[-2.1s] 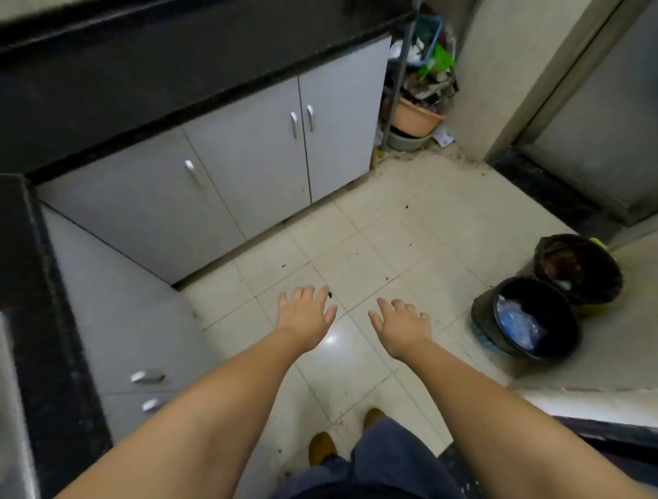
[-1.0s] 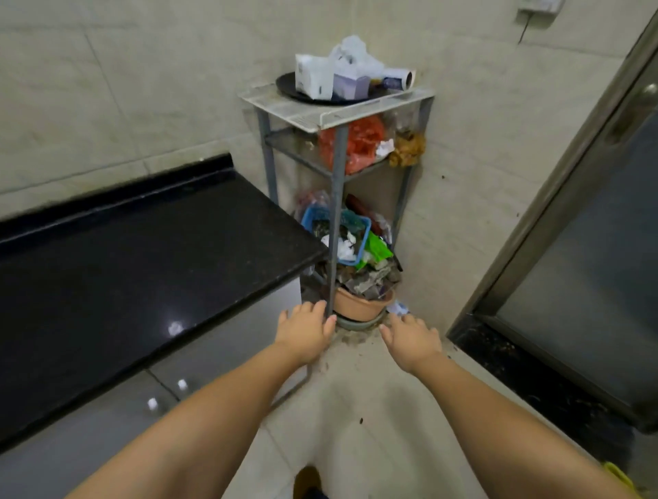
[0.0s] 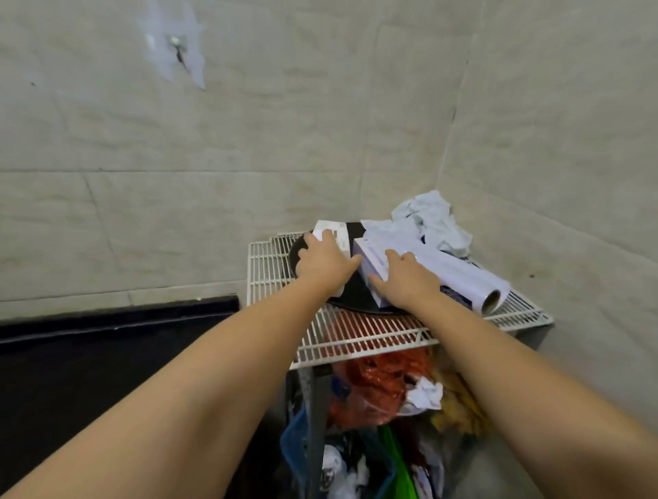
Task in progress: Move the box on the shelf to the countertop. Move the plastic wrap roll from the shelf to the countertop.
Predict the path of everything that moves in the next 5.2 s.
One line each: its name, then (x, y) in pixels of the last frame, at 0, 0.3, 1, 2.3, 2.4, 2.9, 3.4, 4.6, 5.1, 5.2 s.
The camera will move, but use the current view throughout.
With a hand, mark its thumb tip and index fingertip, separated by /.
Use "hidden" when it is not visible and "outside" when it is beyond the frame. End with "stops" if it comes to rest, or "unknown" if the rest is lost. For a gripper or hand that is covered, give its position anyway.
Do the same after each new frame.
white tissue box: (331, 247) (318, 240) outside hidden hidden hidden outside stops
purple cardboard box: (372, 268) (368, 236) (18, 371) hidden hidden (84, 447) (84, 447) outside hidden hidden
thick plastic wrap roll: (452, 274) (452, 274) hidden (434, 267) (436, 267) (424, 267) (258, 234) (19, 383) outside outside
printed paper wrapper: (452, 274) (452, 274) hidden (434, 267) (436, 266) (425, 267) (255, 235) (10, 384) outside outside
left hand: (358, 254)/(327, 235) (308, 227)/(304, 228) outside (374, 277)/(367, 279) (376, 285)/(369, 280) (374, 285)/(369, 278) (199, 284)/(206, 279) outside unknown
right hand: (372, 272)/(388, 255) (374, 248)/(384, 222) (64, 374)/(78, 340) (384, 277)/(388, 242) (390, 281)/(391, 240) (407, 265)/(426, 254) (236, 230)/(260, 226) (7, 389)/(47, 367) outside outside

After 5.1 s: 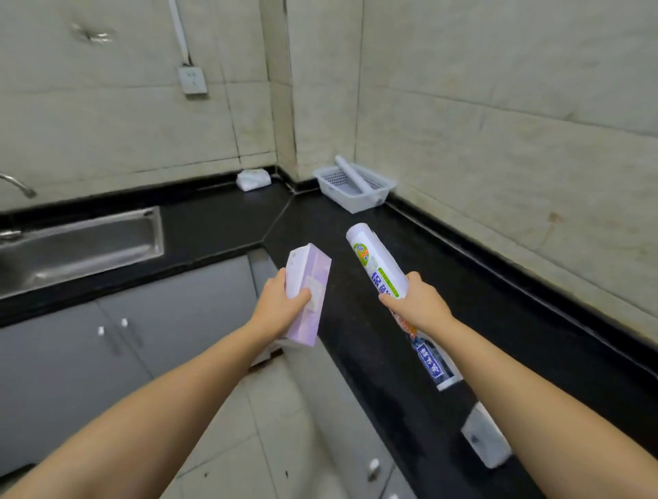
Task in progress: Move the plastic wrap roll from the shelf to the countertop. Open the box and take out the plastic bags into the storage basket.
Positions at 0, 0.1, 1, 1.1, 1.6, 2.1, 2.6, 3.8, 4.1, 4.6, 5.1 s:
purple cardboard box: (307, 294) (276, 276) (295, 219) (301, 222) (317, 222) (322, 195) (326, 181) (334, 164) (336, 169) (336, 173) (322, 188)
thick plastic wrap roll: (403, 306) (384, 299) (375, 295) (379, 303) (385, 318) (386, 329) stops
printed paper wrapper: (403, 306) (382, 298) (370, 287) (374, 294) (379, 306) (375, 319) stops
bundle of blue-striped zip bags: hidden hidden hidden hidden hidden hidden hidden (346, 176) (350, 173) (348, 182) (346, 192)
left hand: (306, 287)/(298, 275) (275, 271)/(272, 261) (297, 221)/(296, 205) (303, 224)/(306, 208) (321, 230)/(333, 216) (332, 203)/(340, 193) (333, 194)/(345, 180) (336, 180)/(344, 162) (338, 181)/(347, 163) (337, 183)/(347, 168) (330, 198)/(339, 185)
right hand: (380, 295)/(403, 290) (351, 281)/(374, 278) (335, 237)/(351, 240) (338, 240)/(354, 243) (341, 244)/(359, 246) (338, 194)/(350, 197) (341, 185)/(351, 183) (342, 172)/(339, 177) (345, 170)/(353, 166) (344, 175)/(342, 175) (359, 190)/(354, 189)

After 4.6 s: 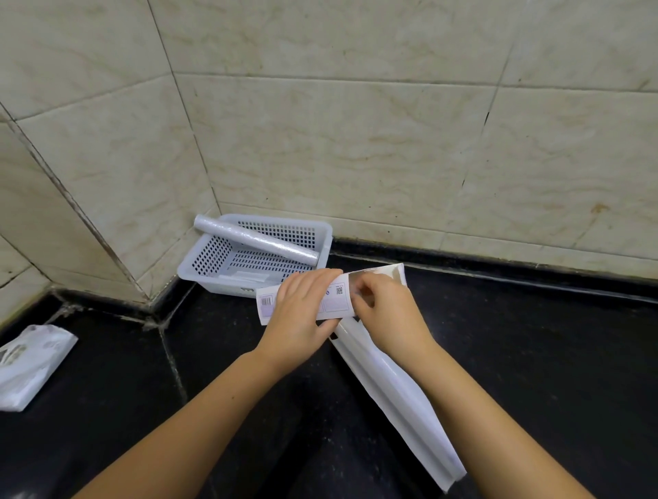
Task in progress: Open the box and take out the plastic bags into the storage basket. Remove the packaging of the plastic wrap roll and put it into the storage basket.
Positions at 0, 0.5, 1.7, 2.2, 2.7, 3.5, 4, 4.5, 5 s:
purple cardboard box: (327, 295) (295, 330) (274, 383) stops
thick plastic wrap roll: (396, 391) (396, 391) (396, 391) (396, 391) (414, 410) (414, 319) (361, 265) (251, 239) (249, 247)
printed paper wrapper: (397, 401) (397, 401) (397, 401) (397, 401) (397, 401) (310, 340) (306, 332) stops
bundle of blue-striped zip bags: (361, 298) (363, 314) (243, 250) (243, 274) stops
left hand: (338, 311)/(342, 272) (328, 339)/(325, 304) (247, 309)/(243, 284) (239, 309)/(239, 285) (352, 414)/(359, 388) (291, 354)/(302, 342) (259, 285)/(260, 275) (248, 280)/(244, 291) (251, 278)/(247, 284)
right hand: (352, 292)/(347, 294) (388, 299)/(391, 308) (268, 253)/(260, 249) (281, 272)/(271, 267) (367, 367)/(371, 338) (393, 314)/(400, 286) (336, 264)/(338, 236) (238, 246)/(236, 218) (258, 234)/(263, 211)

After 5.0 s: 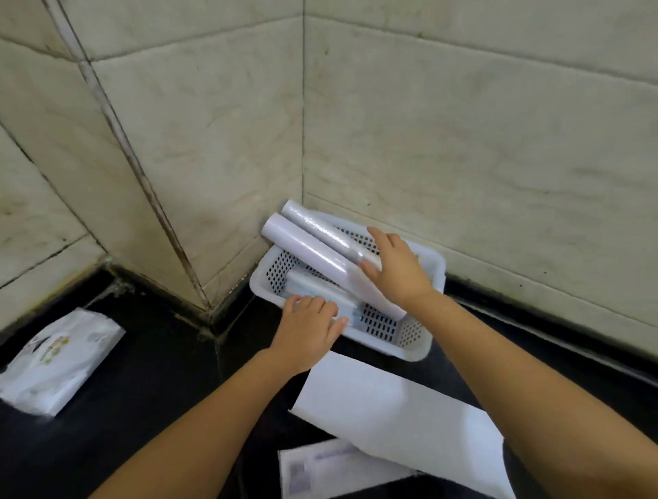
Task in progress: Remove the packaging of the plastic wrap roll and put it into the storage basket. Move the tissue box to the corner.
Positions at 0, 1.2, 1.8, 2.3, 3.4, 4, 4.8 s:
white tissue box: hidden outside outside outside (130, 376) (107, 324) (97, 332)
soft white tissue pack: (60, 360) (60, 360) (60, 360) (60, 360) (61, 327) (73, 291) (73, 299)
left hand: (342, 316)/(332, 317) outside outside outside (18, 365)/(15, 367) (42, 324)/(34, 319) (248, 312)/(257, 302)
right hand: (360, 259)/(370, 227) outside outside outside/(306, 447) (152, 381)/(142, 340) (130, 327)/(143, 284) (335, 283)/(324, 284)

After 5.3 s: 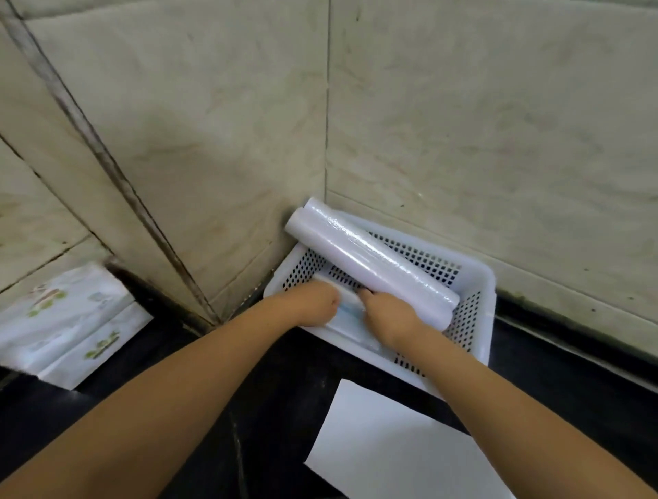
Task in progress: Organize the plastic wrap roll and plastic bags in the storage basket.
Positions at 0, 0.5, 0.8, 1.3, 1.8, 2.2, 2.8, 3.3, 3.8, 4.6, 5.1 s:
thick plastic wrap roll: (368, 268) (368, 268) (368, 268) (368, 268) (368, 268) (368, 268) (368, 268) (368, 268) (382, 261) (389, 242) (384, 255)
bundle of blue-striped zip bags: (350, 311) (371, 309) (372, 296) (385, 271) (383, 278) (377, 278) (348, 284) (356, 325) (360, 310) stops
thin shiny plastic wrap roll: (382, 252) (382, 252) (382, 252) (382, 252) (382, 252) (382, 252) (382, 252) (382, 252) (382, 252) (364, 263) (369, 271)
folded clear plastic bags: hidden (351, 324) (351, 324) (351, 324) (365, 330) (366, 331) (357, 326) (348, 334) stops
left hand: (334, 301)/(333, 312) (335, 285)/(340, 287) (340, 244)/(354, 273) (355, 280)/(365, 274) (336, 321)/(351, 317) (353, 332)/(340, 307) (345, 329)/(330, 319) (336, 314)/(339, 312) (340, 291)/(333, 291) (372, 287)/(372, 258) (394, 359)/(398, 333)
right hand: (373, 309)/(360, 290) (410, 290)/(383, 273) (419, 288)/(395, 263) (409, 273)/(403, 269) (404, 284)/(395, 278) (400, 285)/(391, 278) (369, 289)/(359, 273) (367, 319)/(363, 327) (378, 291)/(387, 255) (399, 268)/(401, 236) (465, 312)/(451, 313)

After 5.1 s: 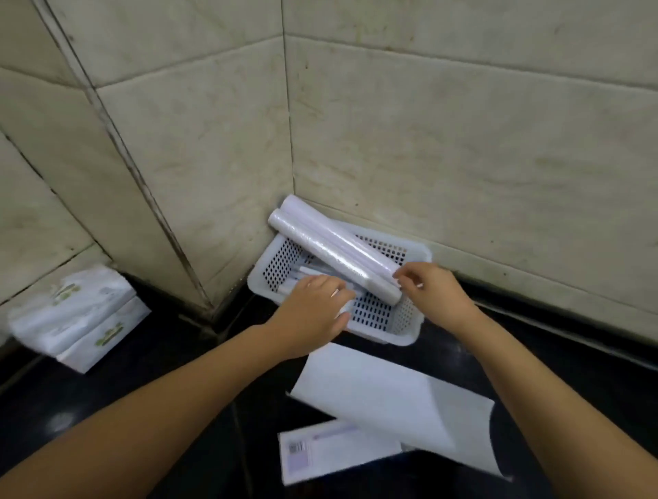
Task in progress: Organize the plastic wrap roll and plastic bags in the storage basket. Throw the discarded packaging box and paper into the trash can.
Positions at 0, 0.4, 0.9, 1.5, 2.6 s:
purple cardboard box: (341, 450) (345, 461) (414, 484) hidden hidden
printed paper wrapper: (399, 403) (392, 433) outside hidden hidden
left hand: (350, 314)/(353, 296) (345, 485)/(343, 410) outside/(380, 448) unknown
right hand: (402, 277)/(394, 280) (405, 407)/(413, 387) outside unknown

